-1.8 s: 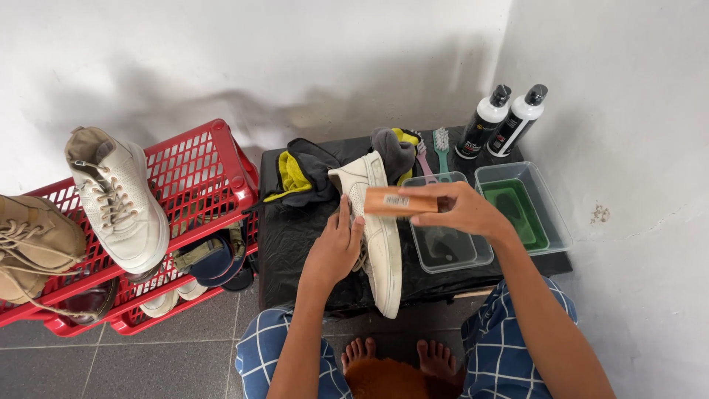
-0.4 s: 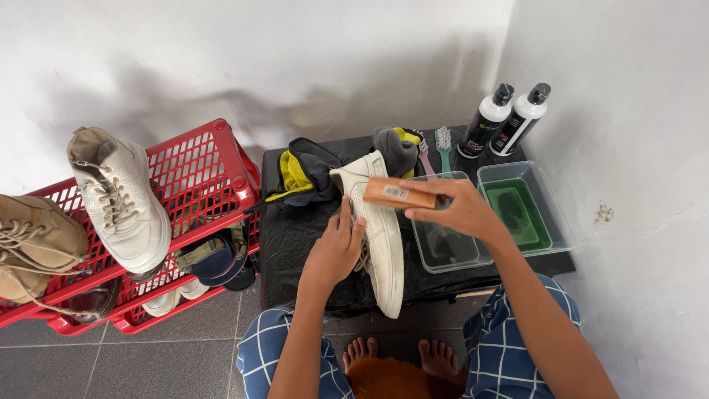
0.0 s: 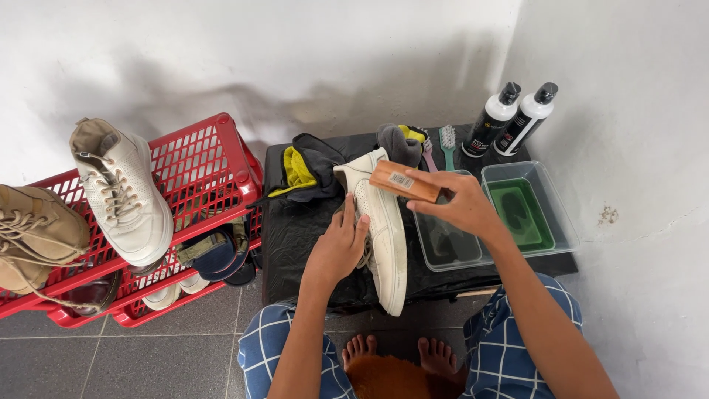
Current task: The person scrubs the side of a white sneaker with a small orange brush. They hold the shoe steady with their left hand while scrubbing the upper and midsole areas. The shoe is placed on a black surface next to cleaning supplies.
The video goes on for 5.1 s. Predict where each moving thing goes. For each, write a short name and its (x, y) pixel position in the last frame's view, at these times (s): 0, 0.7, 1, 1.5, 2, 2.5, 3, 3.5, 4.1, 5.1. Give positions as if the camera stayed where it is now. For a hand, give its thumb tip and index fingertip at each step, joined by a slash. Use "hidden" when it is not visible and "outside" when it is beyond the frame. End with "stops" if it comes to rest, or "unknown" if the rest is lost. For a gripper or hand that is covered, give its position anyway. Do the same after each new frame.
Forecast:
orange wooden shoe brush: (407, 183) (408, 188) (409, 189) (406, 199) (408, 196) (411, 208) (410, 203) (409, 203) (408, 200) (402, 195)
right hand: (410, 207)/(409, 172) (415, 212)/(410, 175) (415, 215)/(409, 177) (418, 221)/(408, 185) (420, 217)/(409, 182) (428, 231)/(414, 196) (424, 226)/(410, 192) (425, 225)/(410, 191) (424, 221)/(411, 191) (415, 212)/(406, 182)

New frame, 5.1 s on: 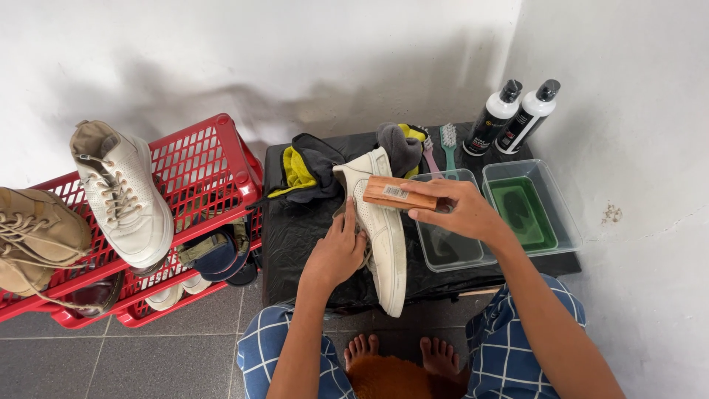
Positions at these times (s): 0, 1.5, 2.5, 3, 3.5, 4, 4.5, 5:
left hand: (359, 232)/(350, 199) (388, 238)/(349, 202) (397, 250)/(350, 202) (391, 240)/(351, 201) (382, 232)/(348, 200) (362, 247)/(366, 203) (364, 249)/(368, 212) (376, 235)/(351, 200)
right hand: (415, 213)/(405, 182) (412, 209)/(406, 173) (413, 210)/(410, 170) (413, 208)/(416, 167) (413, 211)/(412, 171) (416, 209)/(412, 171) (412, 210)/(407, 176) (411, 210)/(406, 178)

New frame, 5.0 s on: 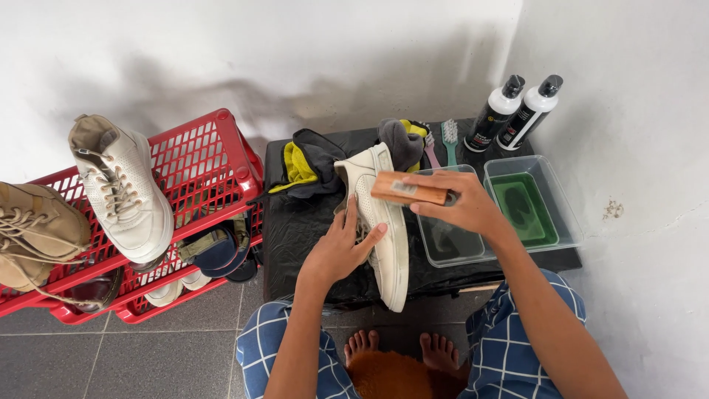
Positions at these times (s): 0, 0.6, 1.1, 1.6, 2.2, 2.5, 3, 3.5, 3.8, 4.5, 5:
orange wooden shoe brush: (411, 190) (410, 190) (405, 187) (404, 190) (405, 182) (401, 167) (403, 177) (404, 188) (401, 166) (403, 183) (400, 176)
left hand: (378, 232)/(352, 196) (375, 233)/(353, 196) (379, 228)/(349, 196) (367, 250)/(367, 210) (384, 226)/(351, 198) (385, 229)/(351, 198) (383, 229)/(350, 198) (380, 228)/(350, 196) (382, 227)/(350, 197) (384, 227)/(351, 198) (379, 233)/(354, 198)
right hand: (412, 206)/(408, 174) (417, 210)/(408, 175) (403, 206)/(398, 171) (405, 207)/(396, 174) (411, 203)/(406, 170) (403, 188)/(400, 154) (409, 199)/(402, 167) (412, 207)/(402, 175) (404, 188)/(402, 157) (405, 202)/(400, 168) (401, 197)/(397, 163)

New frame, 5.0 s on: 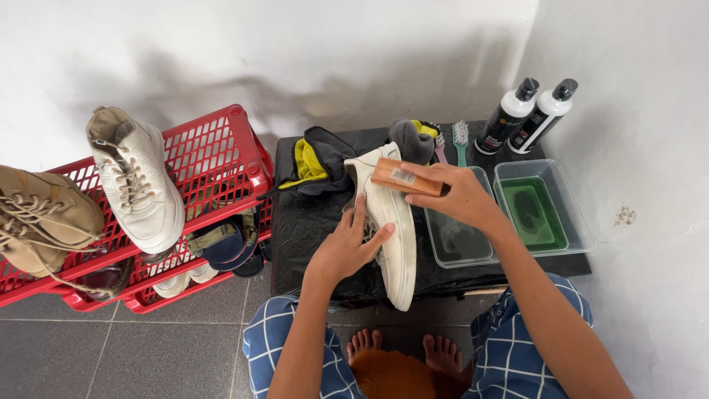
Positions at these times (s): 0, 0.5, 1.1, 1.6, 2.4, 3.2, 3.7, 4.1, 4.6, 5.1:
orange wooden shoe brush: (409, 178) (410, 177) (410, 171) (413, 169) (422, 185) (426, 207) (425, 205) (426, 217) (429, 220) (426, 233)
right hand: (409, 199)/(406, 164) (412, 197)/(408, 164) (410, 189)/(409, 158) (412, 187)/(409, 158) (423, 204)/(415, 174) (433, 227)/(417, 196) (431, 227)/(416, 195) (437, 243)/(419, 210) (441, 245)/(422, 213) (439, 258)/(419, 225)

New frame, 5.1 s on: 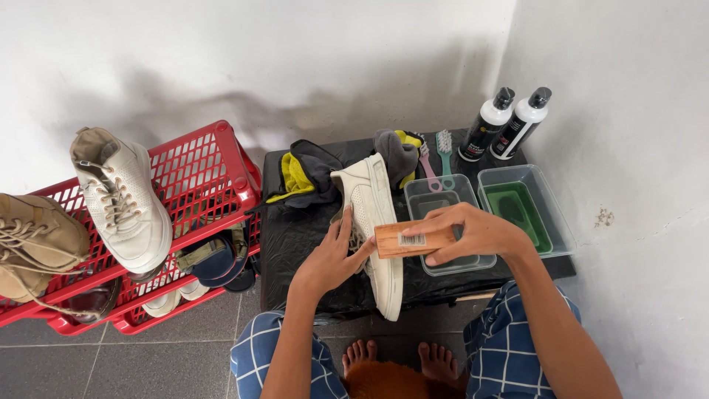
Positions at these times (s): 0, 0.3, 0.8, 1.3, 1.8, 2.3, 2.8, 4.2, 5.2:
orange wooden shoe brush: (415, 238) (414, 238) (411, 223) (412, 239) (415, 237) (418, 226) (418, 231) stops
right hand: (430, 263)/(408, 231) (427, 263)/(407, 232) (420, 250)/(403, 217) (426, 263)/(405, 231) (431, 262)/(410, 230) (431, 252)/(414, 220) (430, 258)/(412, 223) stops

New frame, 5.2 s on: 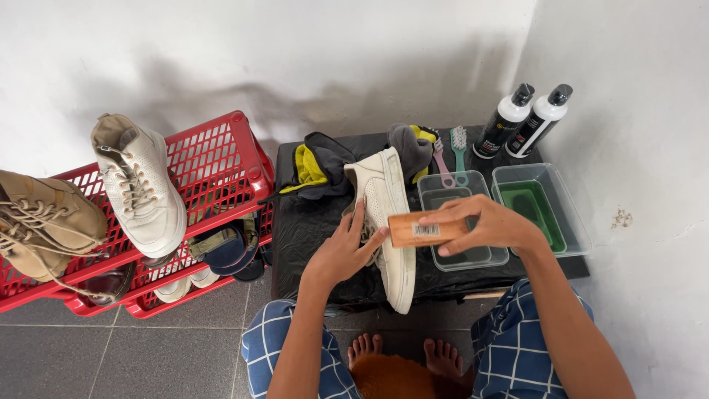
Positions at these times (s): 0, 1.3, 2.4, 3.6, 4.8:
orange wooden shoe brush: (429, 228) (427, 219) (426, 238) (426, 227) (431, 212)
left hand: (384, 233)/(359, 200) (382, 228)/(359, 202) (382, 229)/(359, 204) (382, 231)/(359, 202) (396, 243)/(360, 203)
right hand: (444, 256)/(424, 221) (438, 247)/(423, 213) (443, 263)/(421, 229) (440, 251)/(423, 220) (436, 241)/(429, 184)

